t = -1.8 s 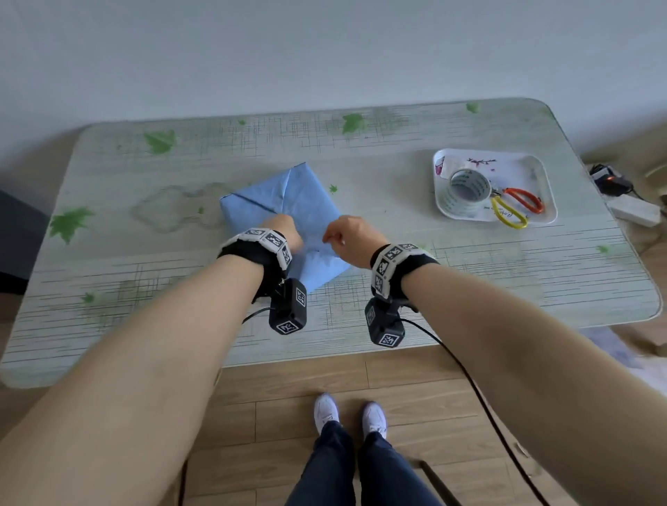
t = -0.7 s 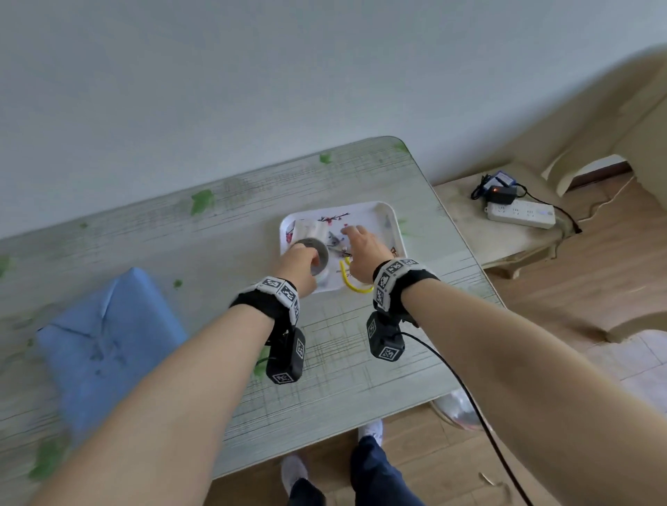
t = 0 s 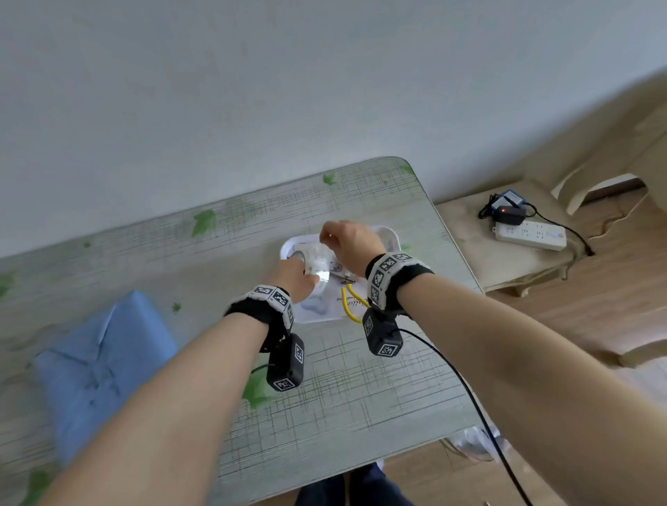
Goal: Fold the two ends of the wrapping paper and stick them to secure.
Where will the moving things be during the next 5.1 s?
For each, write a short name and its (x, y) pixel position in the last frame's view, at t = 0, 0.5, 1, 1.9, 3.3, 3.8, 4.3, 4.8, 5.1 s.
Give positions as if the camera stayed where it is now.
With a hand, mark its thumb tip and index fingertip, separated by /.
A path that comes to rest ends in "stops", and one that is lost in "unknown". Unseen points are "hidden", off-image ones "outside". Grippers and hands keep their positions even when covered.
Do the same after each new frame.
roll of clear tape: (312, 267) (325, 294) (317, 296) (320, 293) (327, 307) (343, 306) (351, 318) (338, 307) (281, 314)
scissors with red and yellow handles: (351, 293) (351, 293) (351, 293) (374, 290) (360, 280) (390, 296) (384, 319) stops
left hand: (313, 273)/(301, 271) (313, 275)/(321, 268) (318, 261)/(317, 259) (316, 263)/(311, 271) (317, 272)/(317, 276) (327, 269)/(330, 277) (339, 282)/(337, 291) (301, 264)/(303, 274) (281, 302)/(258, 288)
right hand: (326, 234)/(325, 238) (315, 261)/(314, 264) (341, 227)/(339, 207) (373, 293)/(383, 277) (352, 293)/(365, 265) (389, 300)/(404, 279) (341, 294)/(346, 281) (348, 284)/(352, 289) (298, 290)/(309, 289)

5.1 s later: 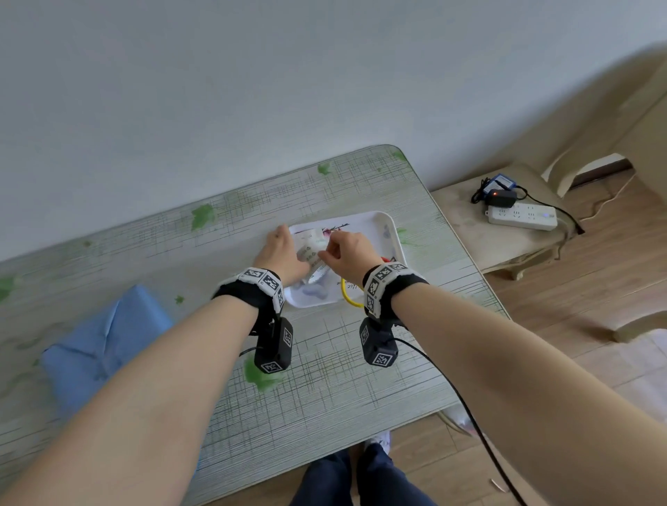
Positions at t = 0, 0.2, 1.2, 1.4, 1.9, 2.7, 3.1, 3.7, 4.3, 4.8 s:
book wrapped in blue paper: (115, 360) (115, 360) (115, 360) (115, 360) (115, 360) (115, 360) (115, 360) (65, 296) (84, 307) (82, 325)
roll of clear tape: (311, 254) (251, 263) (70, 398) (72, 416) (207, 306) stops
left hand: (304, 258)/(286, 240) (263, 274)/(243, 247) (157, 372)/(134, 329) (164, 397)/(141, 343) (147, 387)/(153, 382) (131, 347)/(132, 340) (124, 337)/(130, 335) (122, 322)/(124, 305) (135, 331)/(133, 312) (156, 336)/(135, 326)
right hand: (323, 250)/(332, 253) (280, 262)/(291, 267) (184, 350)/(196, 342) (197, 353)/(202, 349) (167, 382)/(159, 368) (141, 336)/(151, 338) (155, 334)/(147, 319) (179, 342)/(175, 339) (168, 300)/(168, 299) (164, 333)/(171, 325)

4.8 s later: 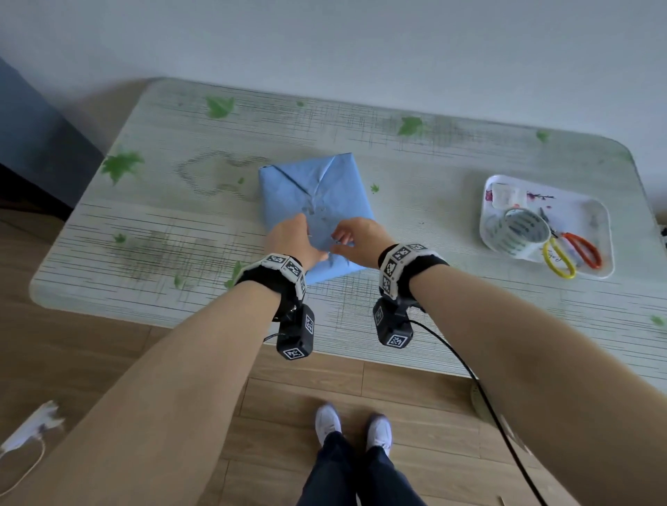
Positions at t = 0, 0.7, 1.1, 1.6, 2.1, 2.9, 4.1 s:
book wrapped in blue paper: (317, 215) (314, 220) (307, 220) (317, 217) (323, 215) (335, 221) (336, 194)
short strip of clear tape: hidden hidden (322, 242) (329, 237) (332, 237) (343, 238) hidden
left hand: (327, 249)/(306, 231) (324, 253)/(329, 250) (312, 254)/(320, 247) (324, 247)/(322, 235) (324, 243)/(323, 232) (341, 253)/(334, 237) (320, 239)/(325, 217)
right hand: (334, 249)/(336, 243) (337, 244)/(333, 248) (319, 241)/(332, 246) (341, 231)/(340, 243) (342, 235)/(346, 241) (349, 245)/(373, 227) (369, 269)/(342, 216)

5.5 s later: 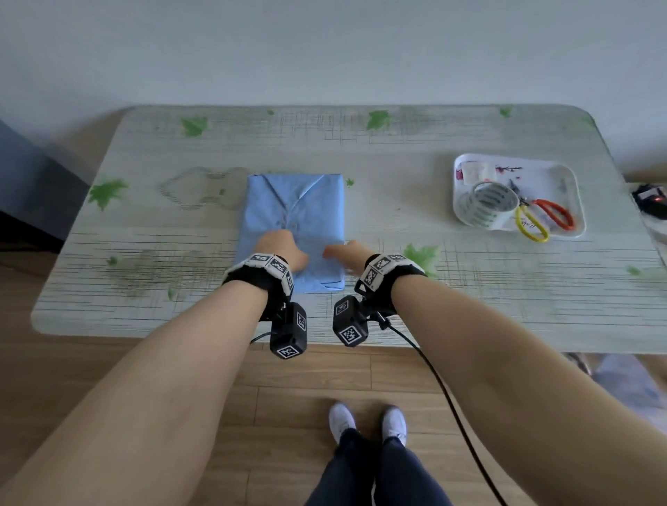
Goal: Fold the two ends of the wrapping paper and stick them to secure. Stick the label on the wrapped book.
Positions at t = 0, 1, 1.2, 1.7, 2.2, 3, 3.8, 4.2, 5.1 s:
book wrapped in blue paper: (293, 231) (418, 143) (491, 127) (459, 155) (393, 202) stops
small white label with red mark: (477, 173) (477, 173) (477, 173) (477, 173) (477, 173) (477, 173) (328, 214) (315, 192) (494, 214)
left hand: (297, 260)/(289, 255) (386, 179)/(361, 148) (434, 156)/(412, 144) (386, 189)/(374, 192) (393, 208)/(386, 192) (307, 218)/(314, 222) (301, 236)/(306, 239) (306, 221)/(302, 222) (434, 218)/(432, 210)
right hand: (324, 253)/(332, 253) (405, 165)/(393, 183) (454, 186)/(452, 192) (433, 209)/(434, 213) (432, 223)/(412, 184) (357, 206)/(352, 201) (340, 230)/(355, 213) (334, 215)/(337, 211) (464, 233)/(464, 240)

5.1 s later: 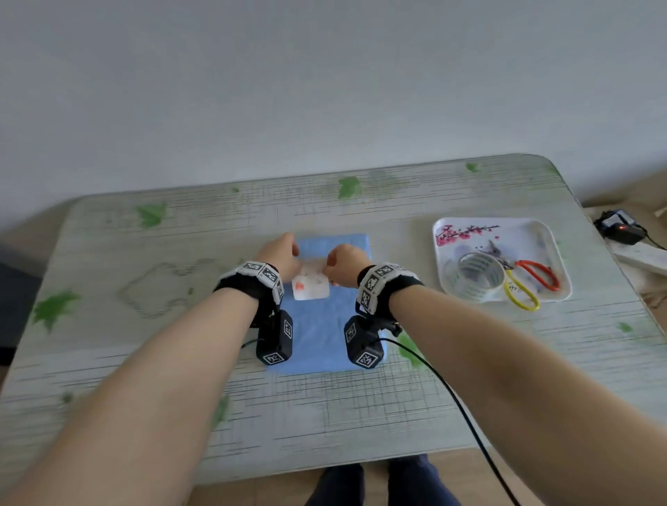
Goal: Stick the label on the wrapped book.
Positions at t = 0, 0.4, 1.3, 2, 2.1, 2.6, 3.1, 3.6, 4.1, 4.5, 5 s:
roll of clear tape: (476, 276) (476, 276) (476, 276) (335, 276) (334, 271) (354, 252) (335, 250) (338, 275) (339, 273) (342, 271) (338, 279)
scissors with red and yellow handles: (524, 279) (524, 279) (524, 279) (524, 279) (524, 279) (524, 279) (524, 279) (524, 279) (381, 234) (390, 232) (374, 246)
small white label with red mark: (311, 282) (328, 260) (145, 327) stops
left hand: (294, 260)/(293, 250) (307, 266)/(299, 242) (313, 247)/(314, 233) (318, 285)/(319, 271) (314, 282)/(313, 270) (347, 254)/(334, 263) (315, 236)/(305, 214) (339, 232)/(336, 234) (341, 214)/(346, 214) (331, 213)/(331, 216) (318, 237)/(314, 242)
right hand: (331, 268)/(331, 279) (340, 250)/(337, 245) (365, 247)/(362, 237) (345, 273)/(335, 248) (336, 269)/(329, 250) (358, 244)/(350, 244) (355, 225)/(348, 229) (356, 214)/(355, 198) (375, 237)/(394, 215) (366, 240)/(394, 220) (358, 254)/(375, 232)

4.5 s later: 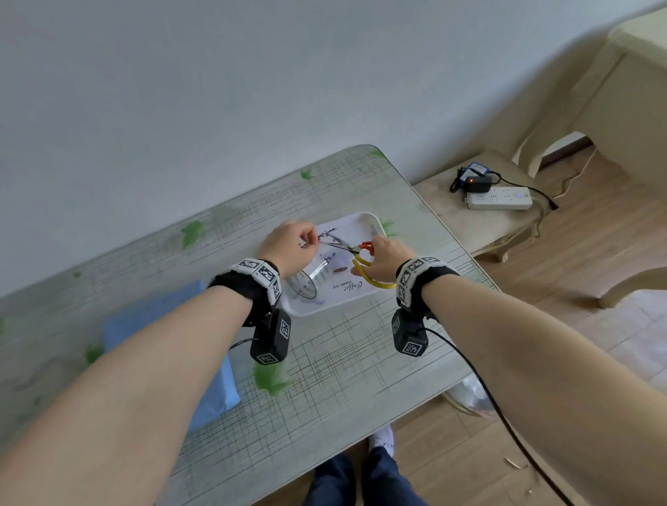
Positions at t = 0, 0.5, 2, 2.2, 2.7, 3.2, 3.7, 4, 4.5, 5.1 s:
roll of clear tape: (308, 280) (304, 294) (314, 311) (332, 315) (344, 319) (306, 315) (195, 332) (116, 346) (64, 361) (131, 359)
scissors with red and yellow handles: (362, 258) (351, 270) (354, 288) (380, 302) (381, 318) stops
left hand: (315, 245)/(315, 248) (305, 267)/(302, 271) (309, 282)/(310, 286) (328, 289)/(327, 293) (345, 284)/(337, 291) (277, 268)/(279, 281) (210, 331)/(178, 312) (125, 350)/(88, 327) (103, 360)/(71, 332) (114, 340)/(115, 336)
right hand: (349, 268)/(373, 250) (343, 281)/(358, 262) (346, 296)/(368, 282) (372, 305)/(393, 298) (365, 297)/(363, 290) (306, 284)/(315, 296) (200, 310)/(211, 317) (136, 329)/(158, 345) (120, 349)/(137, 354) (137, 327)/(123, 310)

